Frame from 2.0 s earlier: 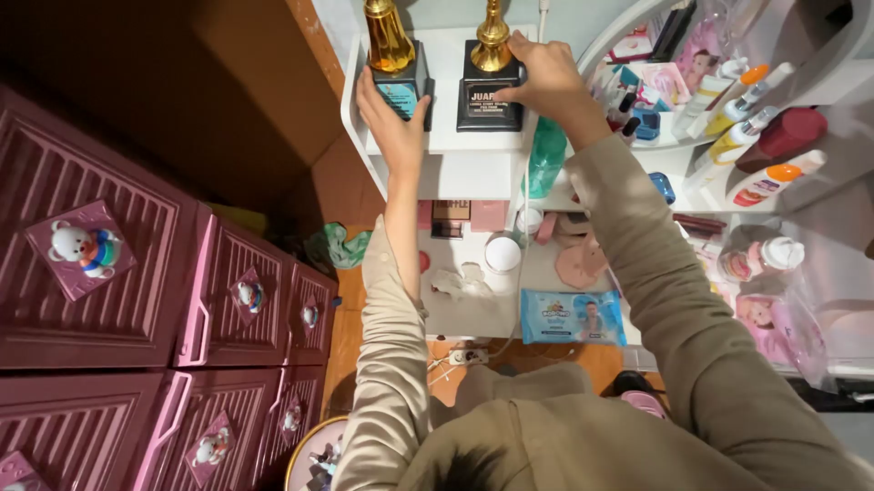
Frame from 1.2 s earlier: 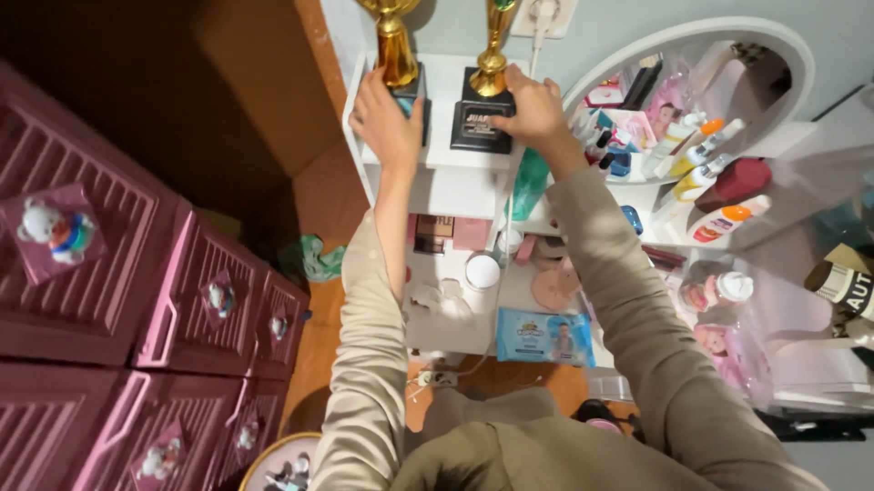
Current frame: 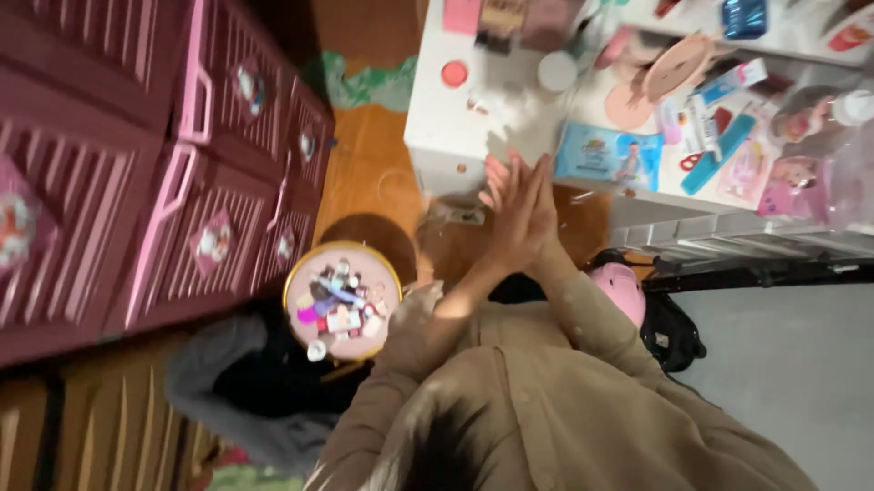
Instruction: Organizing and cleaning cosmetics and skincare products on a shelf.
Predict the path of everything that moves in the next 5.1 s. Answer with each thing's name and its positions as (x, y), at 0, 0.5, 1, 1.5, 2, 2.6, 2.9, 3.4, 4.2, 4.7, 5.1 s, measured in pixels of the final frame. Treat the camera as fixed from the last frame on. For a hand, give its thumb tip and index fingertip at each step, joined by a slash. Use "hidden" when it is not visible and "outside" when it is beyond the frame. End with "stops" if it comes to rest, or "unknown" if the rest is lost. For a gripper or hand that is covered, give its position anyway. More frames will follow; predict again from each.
blue baby wipes pack: (609, 158) (609, 158) (609, 158) (611, 186) (665, 187) (672, 184) (671, 183) (693, 186) (695, 229) stops
white wet wipe: hidden hidden hidden hidden hidden hidden hidden (813, 172) (581, 284) (529, 358) (501, 344)
left hand: (543, 207)/(538, 169) (457, 230)/(457, 201) (502, 192)/(487, 179) (632, 206)/(625, 188) (661, 179)/(661, 177) (668, 180)/(670, 180) (666, 181)/(665, 179) (688, 172)/(682, 166) (590, 288)/(574, 276) (516, 379)/(499, 378) (456, 418)/(444, 426)
right hand: (546, 171)/(510, 153) (459, 236)/(445, 203) (519, 241)/(509, 221) (668, 203)/(652, 206) (694, 190)/(695, 187) (694, 191)/(697, 188) (704, 174)/(704, 175) outside/(870, 126) (567, 281)/(544, 287) (520, 341)/(493, 361) (492, 332)/(476, 341)

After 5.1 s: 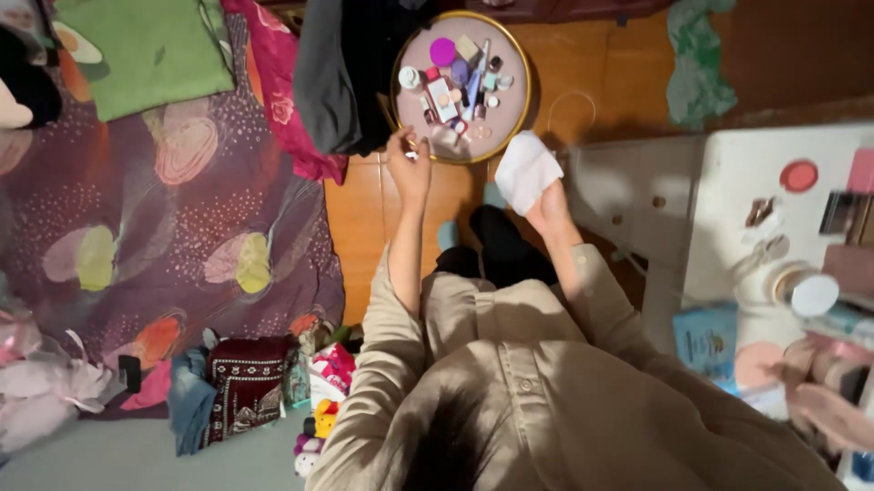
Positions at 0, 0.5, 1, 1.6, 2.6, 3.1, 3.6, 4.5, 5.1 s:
white wet wipe: (527, 172) (511, 148) (498, 146) (578, 80) outside outside outside outside outside
white pump bottle with blue label: (410, 78) (410, 78) (384, 86) (547, 60) outside outside outside outside outside
left hand: (424, 139)/(411, 125) (399, 101)/(379, 82) (394, 108)/(382, 100) (514, 62)/(524, 17) outside outside outside outside outside
right hand: (544, 156)/(523, 142) (532, 140)/(506, 124) (515, 134)/(489, 119) (566, 94)/(568, 63) outside outside outside outside outside

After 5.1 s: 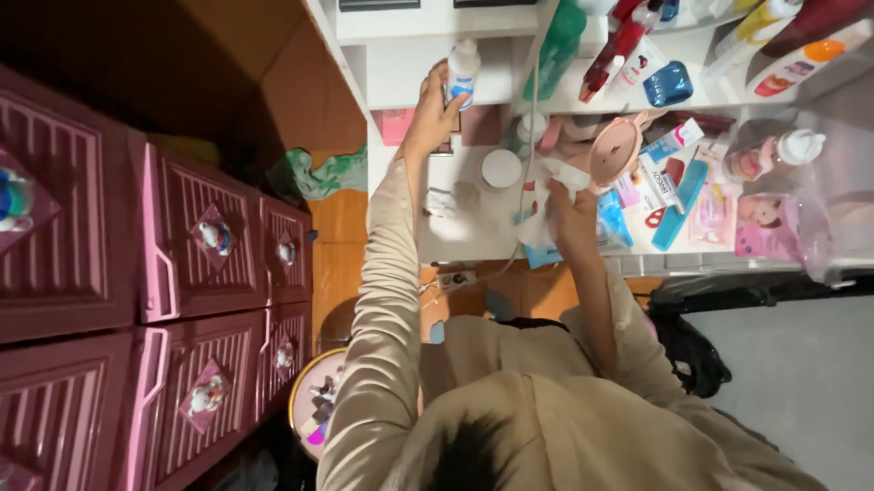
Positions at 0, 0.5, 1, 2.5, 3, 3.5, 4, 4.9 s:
white wet wipe: (553, 195) (509, 122) (510, 162) (325, 422) (325, 415) (300, 429) (271, 411) (367, 306)
white pump bottle with blue label: (462, 75) (465, 50) (464, 30) hidden hidden hidden hidden (474, 30)
cream and yellow carton: hidden hidden hidden (262, 453) (265, 440) (209, 487) outside (315, 312)
left hand: (467, 94)/(445, 60) (477, 68)/(450, 32) (475, 32)/(463, 14) (294, 461)/(280, 477) (281, 428)/(262, 448) (230, 469)/(196, 485) outside/(171, 484) (281, 324)/(279, 281)
right hand: (552, 181)/(539, 178) (516, 113)/(509, 101) (529, 149)/(505, 154) (323, 389)/(306, 410) (322, 387)/(311, 388) (296, 395)/(281, 402) (291, 431)/(267, 408) (382, 332)/(351, 320)

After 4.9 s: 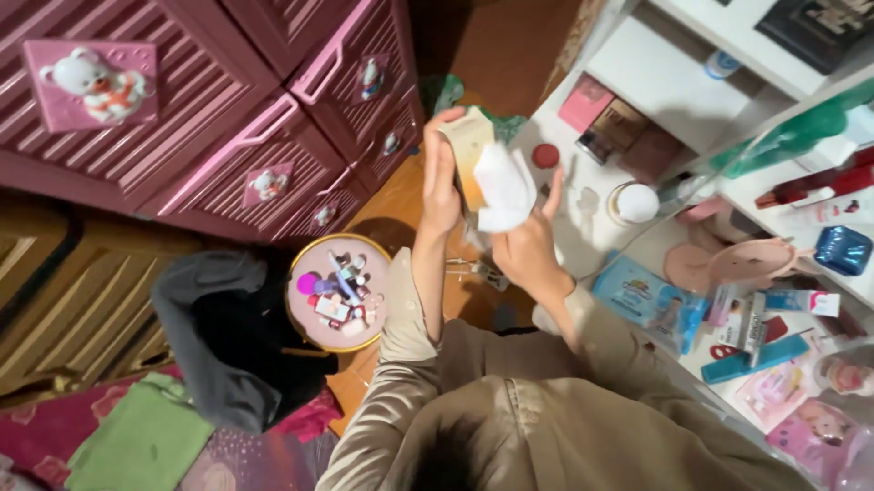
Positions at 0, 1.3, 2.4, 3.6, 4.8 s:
white wet wipe: (504, 187) (584, 171) (697, 174) (681, 168) (401, 303)
cream and yellow carton: (470, 155) (594, 86) (692, 50) hidden hidden
left hand: (442, 143)/(459, 114) (582, 53)/(595, 36) (694, 52)/(703, 29) (706, 28)/(712, 17) (380, 306)/(382, 301)
right hand: (496, 217)/(483, 188) (607, 170)/(589, 158) (719, 181)/(704, 160) (676, 181)/(697, 174) (404, 292)/(400, 291)

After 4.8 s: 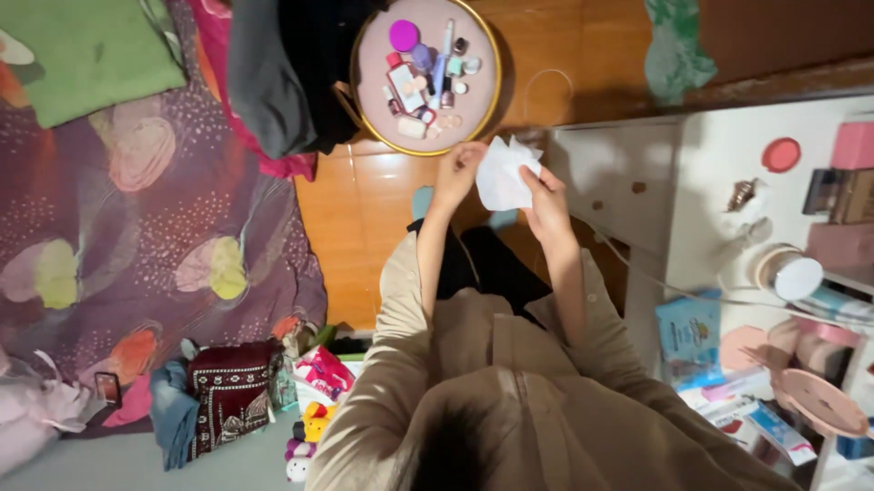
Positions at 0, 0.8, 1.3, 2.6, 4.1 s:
white wet wipe: (507, 173) (511, 167) (562, 91) (850, 279) outside
small bottle with purple cap: (423, 59) (442, 55) (462, 48) outside outside
left hand: (480, 151)/(485, 148) (449, 70)/(437, 45) (439, 44)/(453, 5) outside outside
right hand: (522, 168)/(515, 160) (523, 168)/(518, 162) (568, 123)/(558, 105) (868, 290)/outside outside

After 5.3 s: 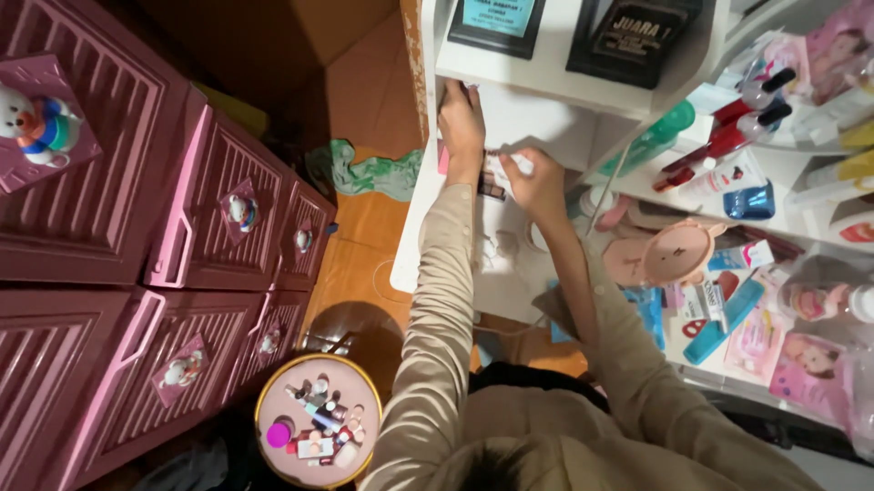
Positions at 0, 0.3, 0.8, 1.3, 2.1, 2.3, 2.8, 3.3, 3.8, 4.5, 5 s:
white wet wipe: (513, 166) (527, 180) (470, 287) (385, 453) (394, 485) (391, 482) (394, 478) (396, 465) (398, 464) (381, 479) outside
pink bottle with red cap: (314, 446) (314, 446) (314, 446) (314, 446) (314, 446) (314, 446) (314, 446) (314, 446) (314, 446) (347, 435) (345, 425)
left hand: (472, 86)/(458, 76) (468, 84)/(457, 82) (409, 291)/(387, 281) outside outside outside outside outside/(306, 489) (310, 466)/(297, 478) (310, 485)/outside outside
right hand: (501, 156)/(515, 156) (519, 168)/(528, 168) (490, 273)/(476, 272) (385, 439)/(378, 436) (397, 480)/(389, 468) (393, 477)/(384, 465) (394, 475)/(387, 461) (396, 460)/(389, 448) (397, 460)/(389, 446) (379, 475)/(373, 460) outside/(345, 486)

